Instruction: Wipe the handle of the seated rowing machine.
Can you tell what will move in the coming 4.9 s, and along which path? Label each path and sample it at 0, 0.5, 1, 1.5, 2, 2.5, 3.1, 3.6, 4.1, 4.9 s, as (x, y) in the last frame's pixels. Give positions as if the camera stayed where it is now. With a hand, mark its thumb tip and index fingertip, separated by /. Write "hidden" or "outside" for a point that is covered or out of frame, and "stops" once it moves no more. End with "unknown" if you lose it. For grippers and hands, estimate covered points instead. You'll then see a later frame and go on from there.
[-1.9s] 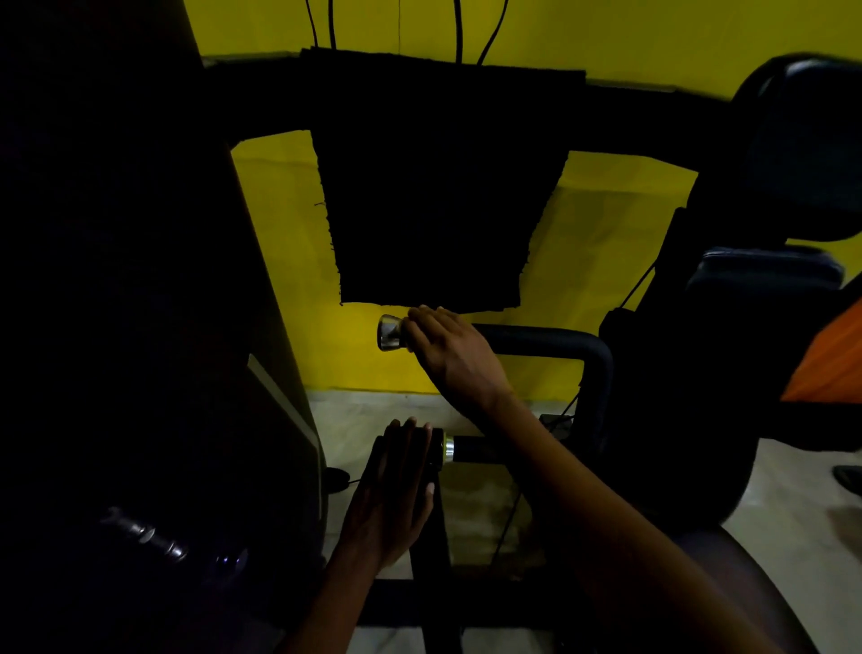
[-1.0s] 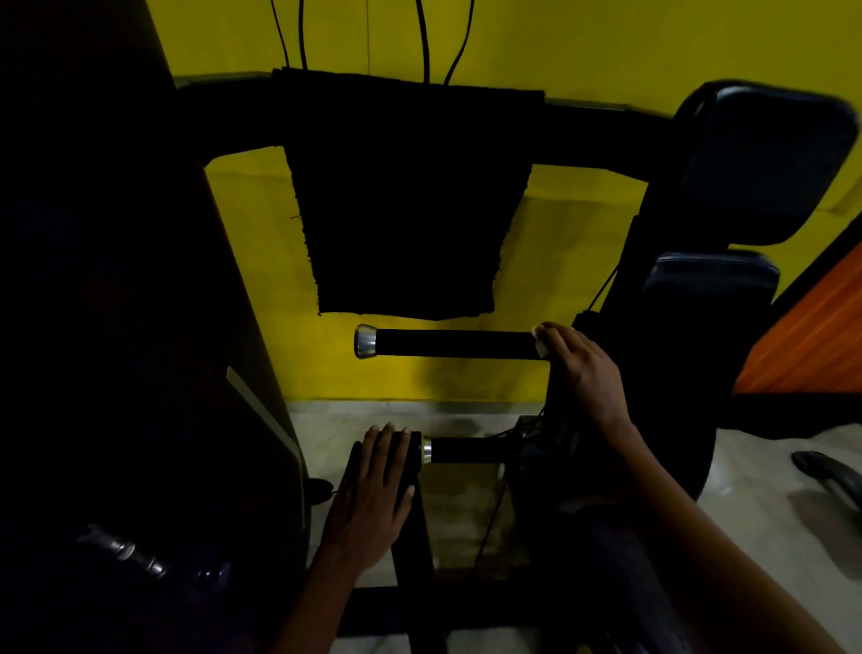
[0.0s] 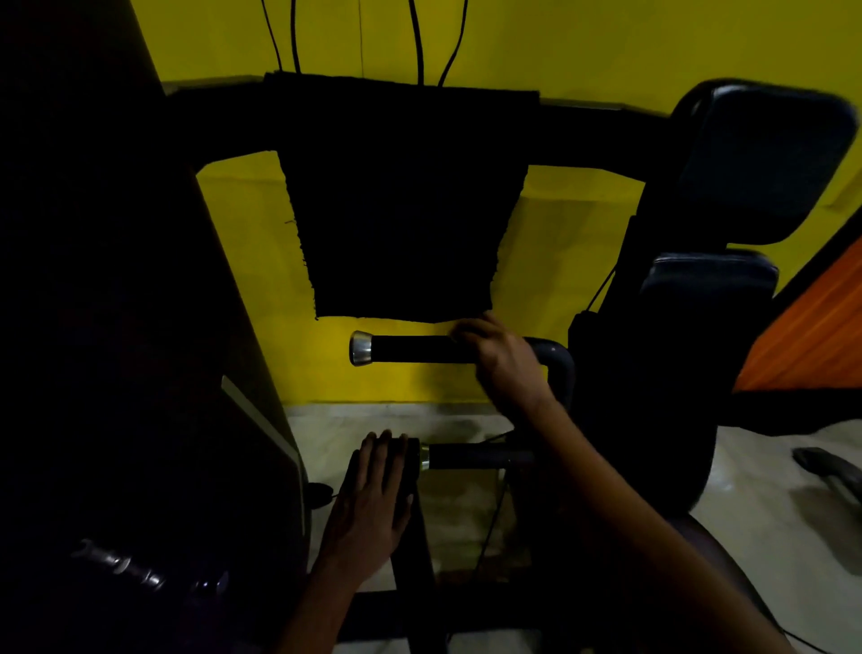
white tissue paper: (432, 323) (460, 325) (445, 357) (567, 340) (565, 343) (562, 347) hidden hidden hidden hidden
right hand: (473, 341)/(456, 335) (472, 352)/(455, 333) (453, 373)/(449, 361) (562, 359)/(558, 344) (404, 369)/(400, 353) (549, 352)/(554, 347) (412, 309)/(413, 315) unknown

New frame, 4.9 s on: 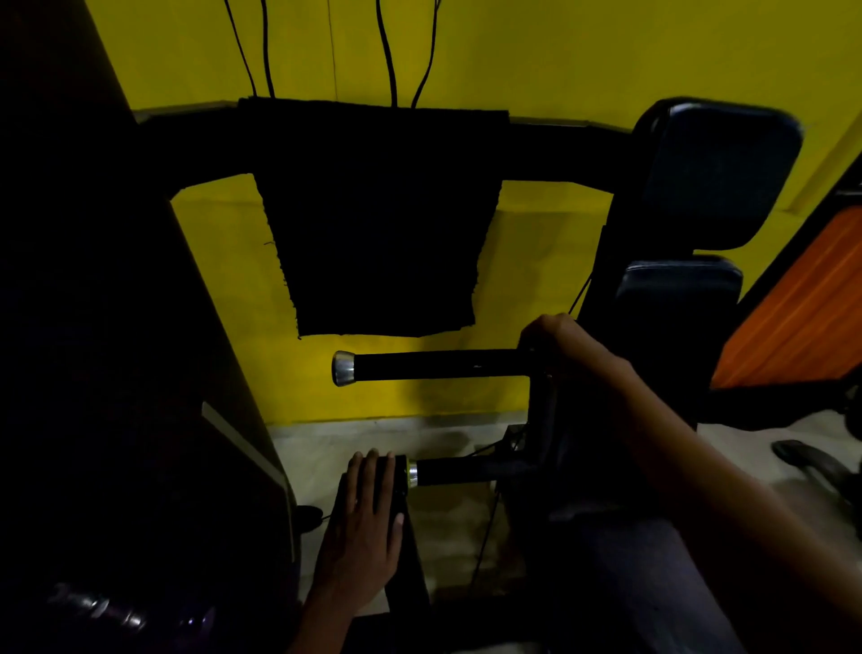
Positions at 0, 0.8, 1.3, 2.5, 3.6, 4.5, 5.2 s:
white tissue paper: hidden (384, 376) (372, 424) (422, 360) (502, 388) (523, 419) (532, 422)
right hand: (522, 348)/(518, 343) (395, 386)/(394, 379) (376, 419)/(368, 429) (433, 372)/(423, 359) (508, 381)/(514, 383) (516, 451)/(518, 430) (528, 463)/(529, 430)

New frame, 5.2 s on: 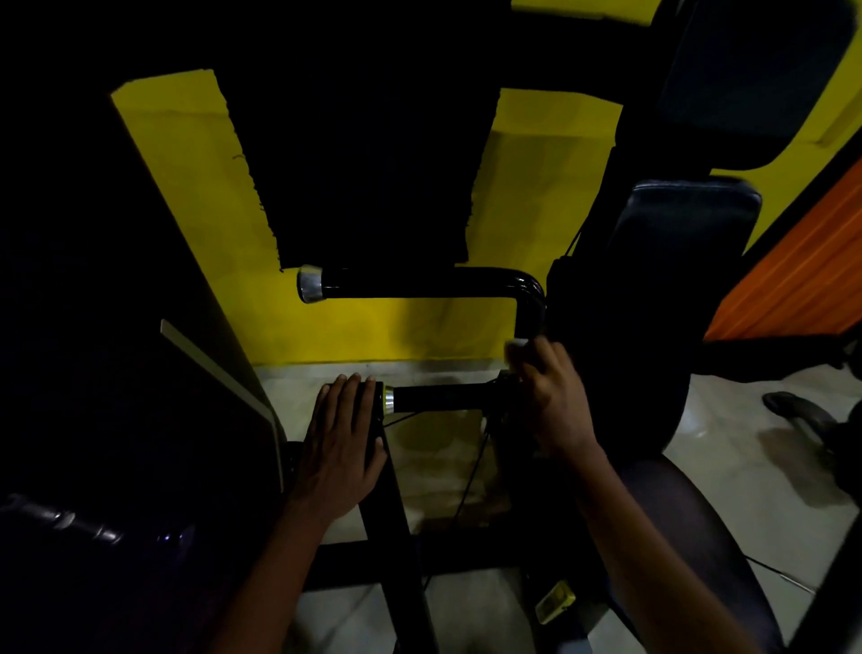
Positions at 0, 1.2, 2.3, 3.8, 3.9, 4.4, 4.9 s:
white tissue paper: (516, 349) (541, 285) (548, 339) (452, 385) (400, 388) (491, 382) hidden
right hand: (510, 392)/(513, 357) (534, 307)/(541, 291) (549, 358)/(555, 335) (435, 427)/(440, 395) (391, 442)/(394, 403) (482, 410)/(487, 395) (452, 412)/(453, 391)

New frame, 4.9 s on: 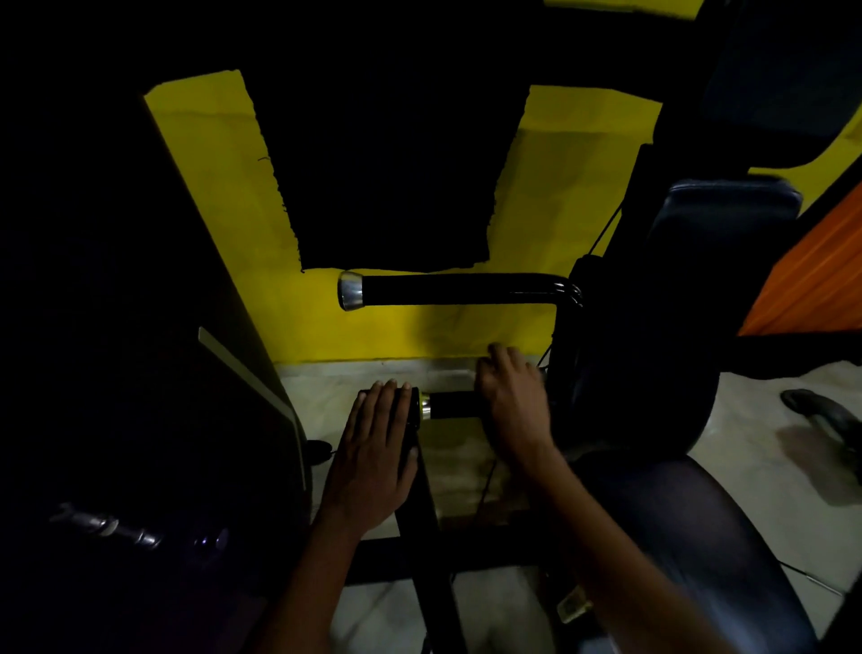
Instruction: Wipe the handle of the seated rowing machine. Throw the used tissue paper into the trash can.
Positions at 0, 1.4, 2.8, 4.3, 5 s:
white tissue paper: hidden hidden (513, 404) outside hidden
left hand: (413, 446)/(403, 389) (408, 450)/(401, 388) (407, 431)/(400, 385) (727, 171)/(676, 126) unknown
right hand: (487, 418)/(489, 397) (443, 409)/(423, 393) (497, 421)/(508, 405) outside unknown

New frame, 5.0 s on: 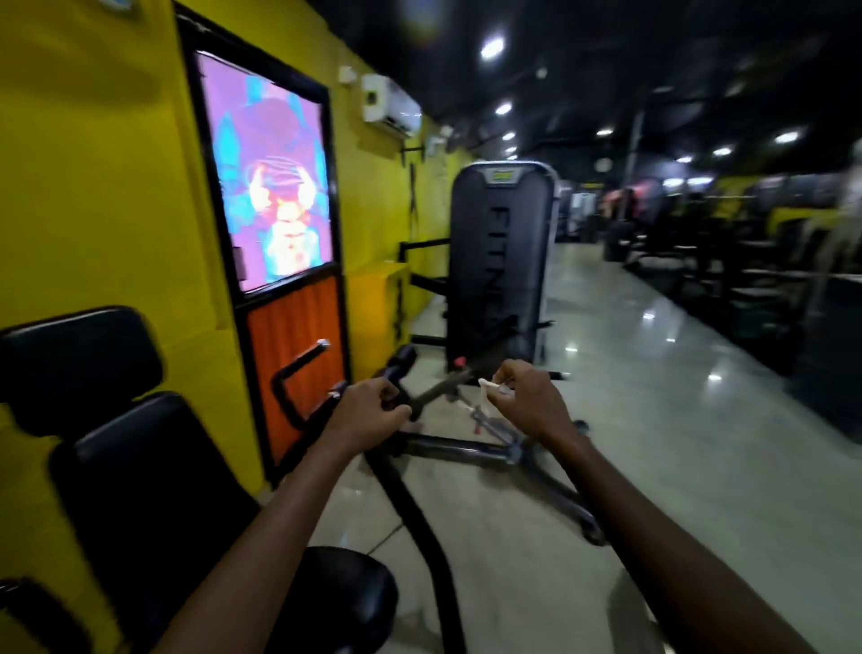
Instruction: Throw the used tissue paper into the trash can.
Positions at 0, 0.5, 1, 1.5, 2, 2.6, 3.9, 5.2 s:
white tissue paper: (494, 388) outside outside outside outside outside (803, 265) (754, 246)
left hand: (408, 405)/(398, 394) (759, 416)/(727, 401) outside outside outside/(851, 332) (827, 301)/(815, 298) (761, 264)/(750, 260) (727, 242)/(721, 239)
right hand: (489, 388)/(497, 389) outside outside outside outside outside (805, 259)/(806, 261) (756, 241)/(757, 243)

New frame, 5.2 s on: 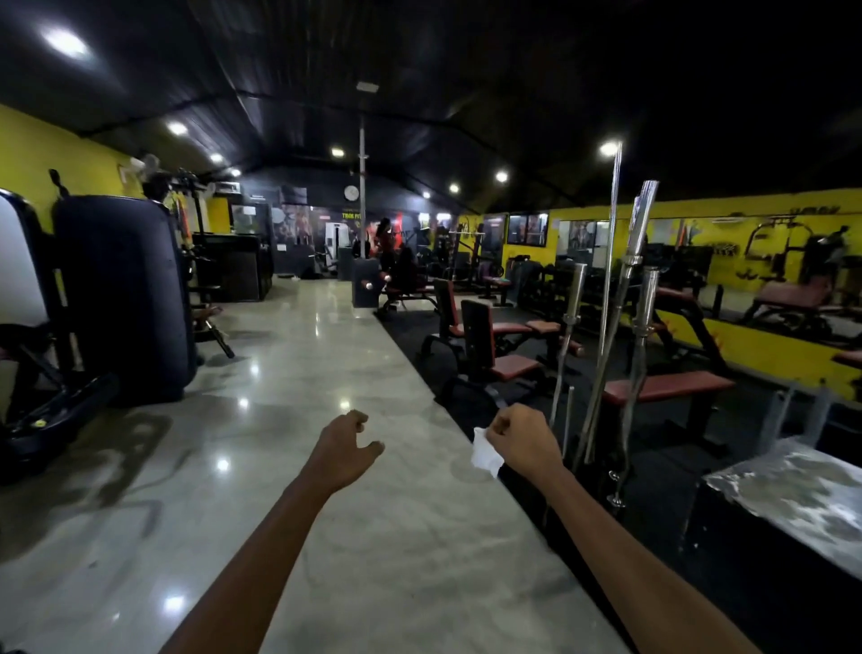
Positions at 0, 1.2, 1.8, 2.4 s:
white tissue paper: (486, 453) (483, 336) (496, 321) (513, 348)
left hand: (383, 444)/(365, 419) (438, 332)/(434, 326) (459, 314)/(457, 310) (492, 338)/(491, 336)
right hand: (490, 431)/(495, 439) (487, 330)/(489, 334) (501, 317)/(502, 320) (518, 347)/(517, 345)

